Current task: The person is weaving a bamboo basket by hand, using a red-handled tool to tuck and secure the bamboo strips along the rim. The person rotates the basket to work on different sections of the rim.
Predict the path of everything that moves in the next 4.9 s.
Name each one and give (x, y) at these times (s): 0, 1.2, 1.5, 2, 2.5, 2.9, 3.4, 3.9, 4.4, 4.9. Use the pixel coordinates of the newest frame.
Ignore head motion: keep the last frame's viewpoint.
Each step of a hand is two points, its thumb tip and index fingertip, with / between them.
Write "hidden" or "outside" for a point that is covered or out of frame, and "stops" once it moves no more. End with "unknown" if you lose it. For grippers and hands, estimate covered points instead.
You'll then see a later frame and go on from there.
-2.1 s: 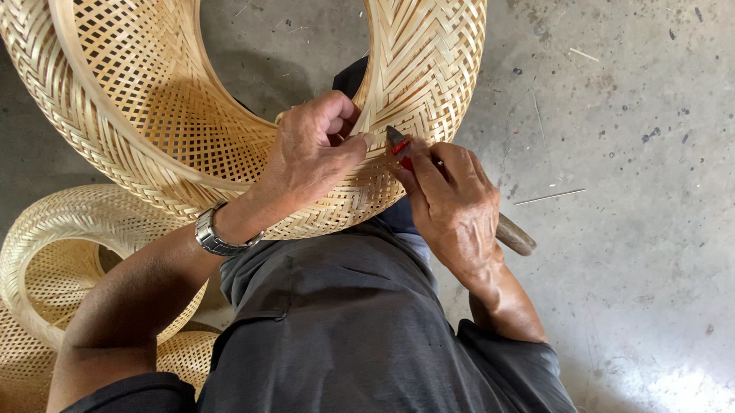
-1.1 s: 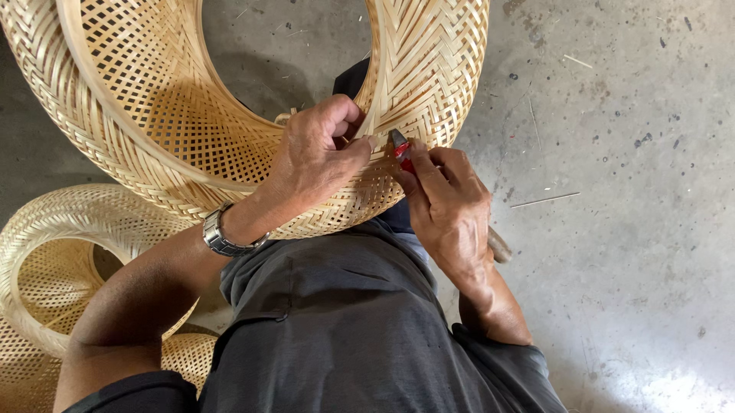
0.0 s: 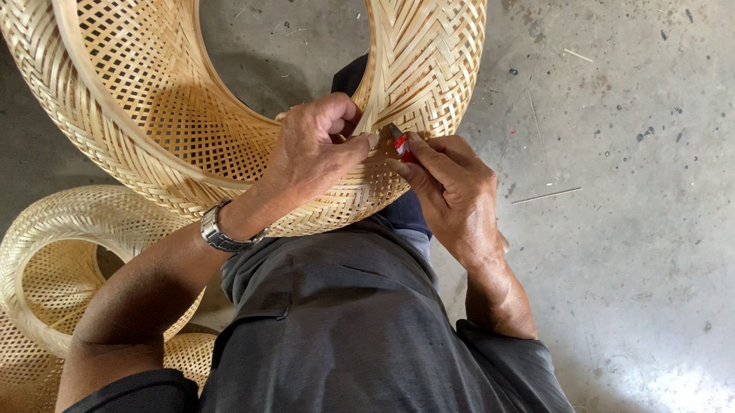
large woven bamboo ring basket: (224, 126) (226, 118) (226, 119) (225, 118) (223, 118) (221, 119) (220, 117) (219, 115) (231, 111) (230, 112)
knife tool with red-wrapped grip: (403, 147) (399, 149) (396, 149) (393, 145) (394, 142) (395, 144) (394, 139) (397, 136) (395, 128) (394, 128)
left hand: (368, 134)/(361, 130) (366, 134)/(359, 130) (369, 133)/(362, 129) (369, 131)/(360, 128) (369, 129)/(364, 125) (370, 130)/(362, 128) (368, 126)/(359, 130) (367, 121)/(361, 122) (364, 99)/(357, 103) (355, 98)/(343, 112)
right hand: (400, 168)/(408, 139) (398, 172)/(408, 140) (396, 167)/(406, 139) (392, 167)/(402, 138) (389, 165)/(404, 135) (386, 164)/(404, 140) (392, 160)/(405, 133) (394, 159)/(411, 133) (388, 156)/(404, 123) (388, 155)/(405, 123)

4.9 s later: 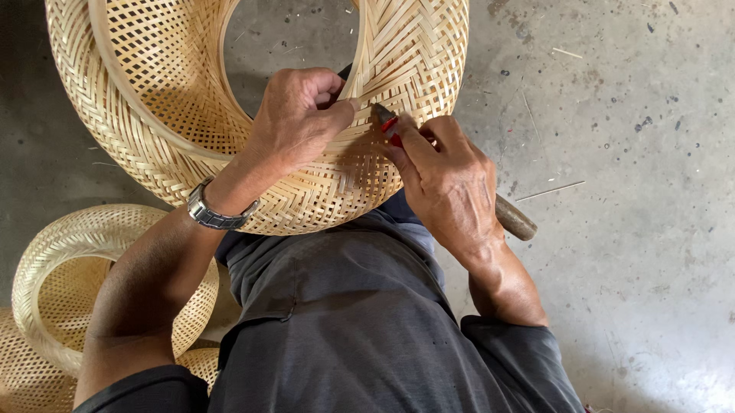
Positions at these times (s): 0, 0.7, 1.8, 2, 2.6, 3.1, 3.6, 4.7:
knife tool with red-wrapped grip: (390, 126) (393, 128) (421, 121) (426, 115) (431, 100) (430, 105) (426, 110) (406, 156)
left hand: (350, 102)/(340, 117) (358, 108)/(346, 121) (352, 117)/(342, 127) (352, 117)/(343, 129) (354, 119)/(338, 136) (354, 126)/(338, 136) (357, 131)/(346, 137) (356, 137)/(343, 138)
right hand: (386, 152)/(400, 121) (401, 139)/(406, 117) (421, 141)/(431, 115) (422, 133)/(436, 112) (446, 99)/(438, 91) (438, 111)/(433, 104) (431, 119)/(438, 106) (408, 172)/(410, 143)

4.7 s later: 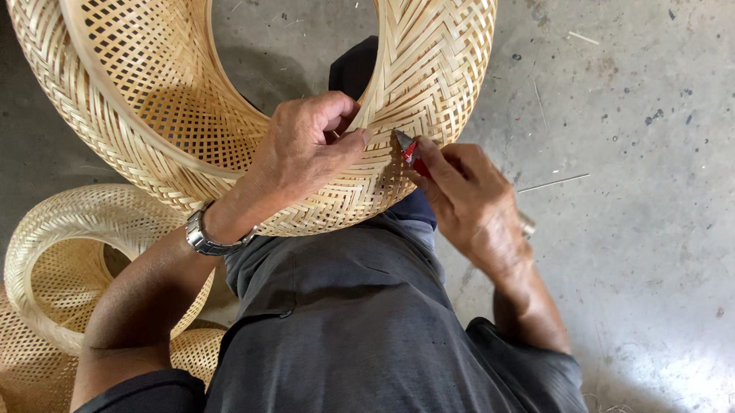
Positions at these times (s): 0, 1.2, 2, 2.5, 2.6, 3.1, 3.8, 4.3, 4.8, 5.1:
knife tool with red-wrapped grip: (413, 155) (403, 151) (400, 147) (406, 144) (406, 143) (411, 134) (406, 153) (433, 135) (434, 126) (434, 133)
left hand: (361, 133)/(348, 133) (367, 134)/(350, 132) (367, 133)/(348, 132) (371, 133)/(348, 136) (372, 133)/(350, 134) (375, 133)/(346, 132) (359, 131)/(358, 121) (357, 125)/(359, 113) (356, 125)/(357, 110) (360, 126)/(357, 120)
right hand: (415, 172)/(418, 142) (408, 175)/(416, 141) (402, 171)/(410, 135) (415, 161)/(414, 133) (417, 162)/(414, 133) (419, 152)/(410, 127) (414, 170)/(411, 148) (430, 154)/(441, 122) (436, 148)/(446, 115) (436, 148)/(438, 117)

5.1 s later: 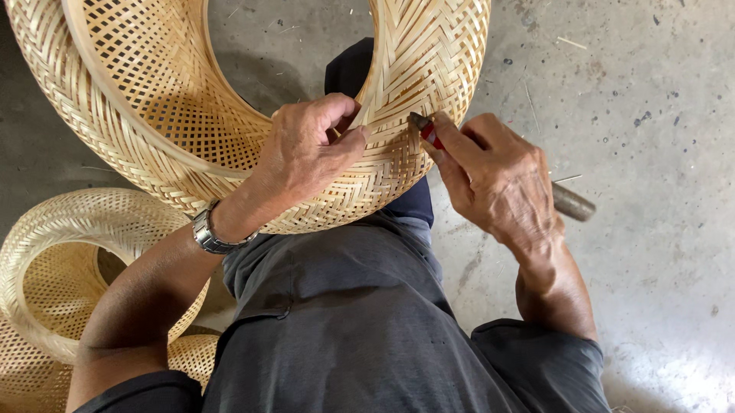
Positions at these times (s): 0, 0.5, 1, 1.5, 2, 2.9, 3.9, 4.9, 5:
knife tool with red-wrapped grip: (431, 133) (433, 131) (428, 117) (413, 127) (405, 130) (403, 162) (409, 174) (406, 165) (408, 157)
left hand: (358, 127)/(355, 122) (354, 129)/(350, 127) (359, 134)/(355, 128) (362, 144)/(360, 118) (350, 140)/(359, 114) (362, 141)/(360, 110) stops
right hand: (433, 148)/(435, 118) (430, 145)/(438, 121) (436, 130)/(442, 117) (418, 133)/(435, 128) (414, 138)/(442, 138) (405, 175)/(407, 149) (416, 189)/(400, 158) (410, 187)/(405, 159) (415, 178)/(410, 151)

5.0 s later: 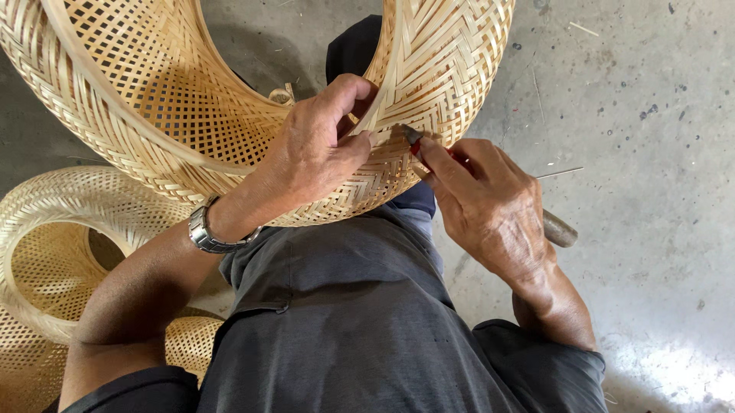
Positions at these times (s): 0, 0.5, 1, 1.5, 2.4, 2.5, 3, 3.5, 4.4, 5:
knife tool with red-wrapped grip: (423, 149) (436, 151) (411, 154) (434, 154) (411, 154) (412, 156) (442, 140) (459, 127) (467, 120) (466, 132)
left hand: (373, 132)/(370, 103) (375, 129)/(371, 103) (374, 128)/(372, 100) (376, 131)/(370, 103) (368, 129)/(374, 103) (364, 129)/(372, 103) (368, 130)/(375, 103) (370, 135)/(377, 105) (370, 145)/(381, 118) (363, 147)/(379, 115)
right hand: (428, 171)/(425, 142) (422, 162)/(421, 138) (403, 175)/(398, 149) (420, 167)/(421, 139) (402, 169)/(389, 144) (399, 171)/(395, 148) (435, 156)/(427, 134) (473, 128)/(444, 120) (468, 138)/(451, 125) (462, 160)/(453, 134)

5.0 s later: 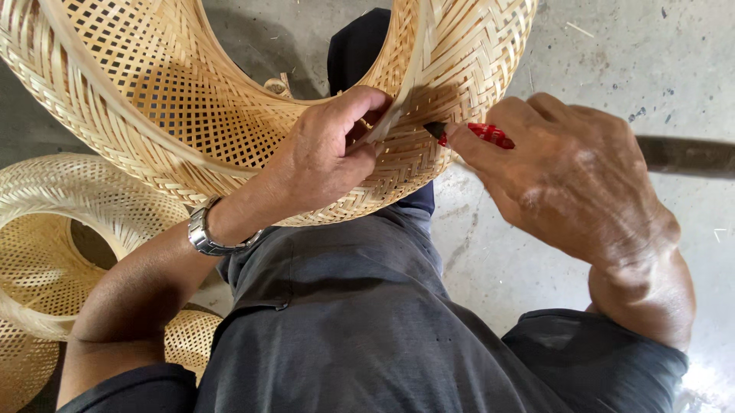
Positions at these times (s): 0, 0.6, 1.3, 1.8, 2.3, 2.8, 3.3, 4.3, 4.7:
large woven bamboo ring basket: (239, 115) (240, 117) (245, 113) (245, 112) (245, 109) (241, 106) (238, 90) (220, 39) (231, 43)
knife tool with red-wrapped grip: (477, 134) (464, 163) (435, 167) (429, 147) (453, 154) (492, 163) (486, 149) (498, 67) (505, 68)
left hand: (370, 145)/(388, 112) (383, 138)/(387, 112) (378, 142)/(385, 116) (376, 141)/(384, 119) (385, 133)/(391, 111) (389, 122)/(373, 118) (397, 116)/(377, 113) (385, 55)/outside (395, 24)/(412, 6)
right hand: (471, 162)/(463, 136) (430, 161)/(424, 133) (418, 169)/(416, 132) (419, 165)/(407, 134) (426, 161)/(413, 132) (452, 143)/(498, 102) (441, 146)/(498, 83) (445, 76)/outside (455, 72)/(504, 3)

